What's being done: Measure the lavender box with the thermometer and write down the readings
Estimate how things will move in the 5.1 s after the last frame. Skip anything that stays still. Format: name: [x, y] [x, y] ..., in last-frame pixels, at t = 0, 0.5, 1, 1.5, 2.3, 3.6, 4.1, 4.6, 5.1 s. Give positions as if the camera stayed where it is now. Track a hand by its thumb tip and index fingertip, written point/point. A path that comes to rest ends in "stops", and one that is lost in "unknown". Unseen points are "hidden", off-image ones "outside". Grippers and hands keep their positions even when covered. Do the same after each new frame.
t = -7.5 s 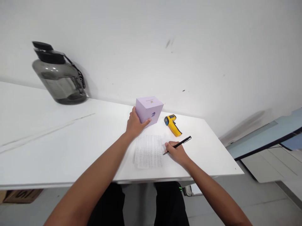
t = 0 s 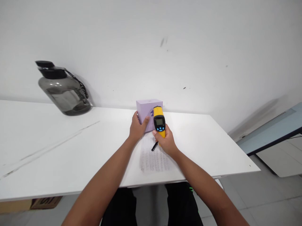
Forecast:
yellow infrared thermometer: [159, 122] [159, 122] [166, 115] [170, 119] [168, 121] [172, 125] stops
black pen: [155, 146] [155, 146] [155, 146] [155, 146] [155, 146] [186, 152] [184, 152] stops
right hand: [153, 131]/[156, 127] [152, 132]/[156, 127] [163, 122]/[166, 117] [167, 124]/[174, 119] [166, 126]/[171, 121] [171, 148]/[176, 156] stops

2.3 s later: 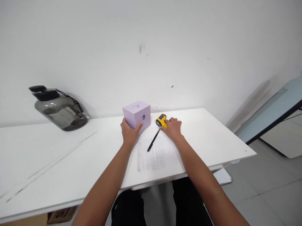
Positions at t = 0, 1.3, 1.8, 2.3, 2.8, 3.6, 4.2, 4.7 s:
lavender box: [138, 116] [139, 115] [140, 114] [140, 115] [144, 115] [140, 115] [139, 115] [135, 114]
black pen: [153, 141] [175, 147] [173, 148] [173, 148] [171, 149] [172, 150] [169, 145] [155, 141]
left hand: [142, 123]/[125, 117] [143, 122]/[127, 117] [143, 122]/[128, 117] [142, 122]/[128, 117] [144, 122]/[131, 115] [136, 119]/[127, 115] [136, 119]/[126, 115] [134, 119]/[120, 114]
right hand: [160, 126]/[164, 121] [164, 146]/[170, 153] [164, 148]/[170, 154] [164, 147]/[171, 153] [164, 147]/[171, 154] [165, 146]/[173, 153] [167, 138]/[169, 147] [153, 131]/[156, 138]

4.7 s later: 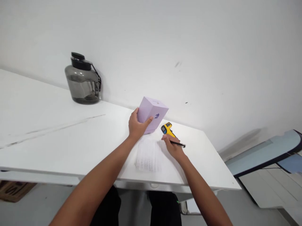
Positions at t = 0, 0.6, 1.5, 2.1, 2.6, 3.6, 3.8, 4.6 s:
lavender box: [152, 114] [148, 112] [150, 113] [151, 113] [155, 113] [147, 112] stops
left hand: [152, 117]/[139, 108] [145, 113]/[136, 107] [148, 113]/[139, 107] [150, 115]/[140, 107] [154, 119]/[141, 107] [140, 110]/[137, 111] [143, 111]/[135, 110] [147, 118]/[134, 108]
right hand: [164, 134]/[162, 142] [163, 136]/[159, 129] [166, 132]/[172, 123] [158, 139]/[160, 137] [158, 139]/[160, 135] [164, 131]/[166, 131] [164, 131]/[166, 130] [164, 133]/[167, 128]

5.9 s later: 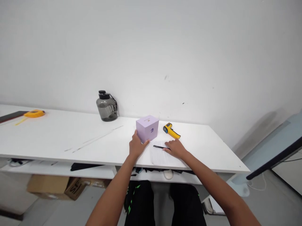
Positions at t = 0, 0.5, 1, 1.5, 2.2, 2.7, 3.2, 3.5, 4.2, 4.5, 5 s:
yellow infrared thermometer: [171, 131] [171, 131] [171, 131] [171, 131] [171, 131] [171, 131] [171, 131] [171, 131] [171, 131] [170, 129] [172, 122]
black pen: [161, 148] [173, 150] [186, 144] [184, 146] [184, 147] [185, 148] [185, 148] [186, 148] [166, 147] [166, 145] [166, 145]
right hand: [164, 147]/[167, 146] [171, 146]/[174, 149] [175, 142]/[175, 152] [173, 147]/[176, 154] [174, 147]/[176, 153] [174, 146]/[176, 152] [174, 147]/[177, 153] [175, 143]/[175, 150] [174, 144]/[172, 139] [171, 134]/[175, 129] [171, 128]/[174, 126]

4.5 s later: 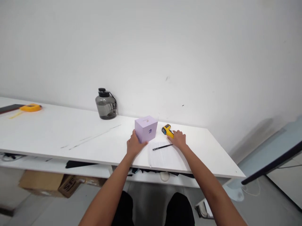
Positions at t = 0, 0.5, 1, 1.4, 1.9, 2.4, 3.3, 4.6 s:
lavender box: [146, 129] [145, 126] [142, 124] stops
yellow infrared thermometer: [168, 131] [171, 124] [154, 128] [153, 130] [154, 131] [154, 129] [156, 127] [157, 127]
left hand: [146, 142]/[135, 129] [147, 137]/[138, 131] [145, 133]/[139, 133] stops
right hand: [169, 136]/[173, 132] [169, 131]/[173, 128] [151, 132]/[150, 132] [151, 133]/[149, 132] [152, 133]/[149, 132] [151, 134]/[151, 134] [152, 133]/[155, 128] [153, 133]/[156, 128]

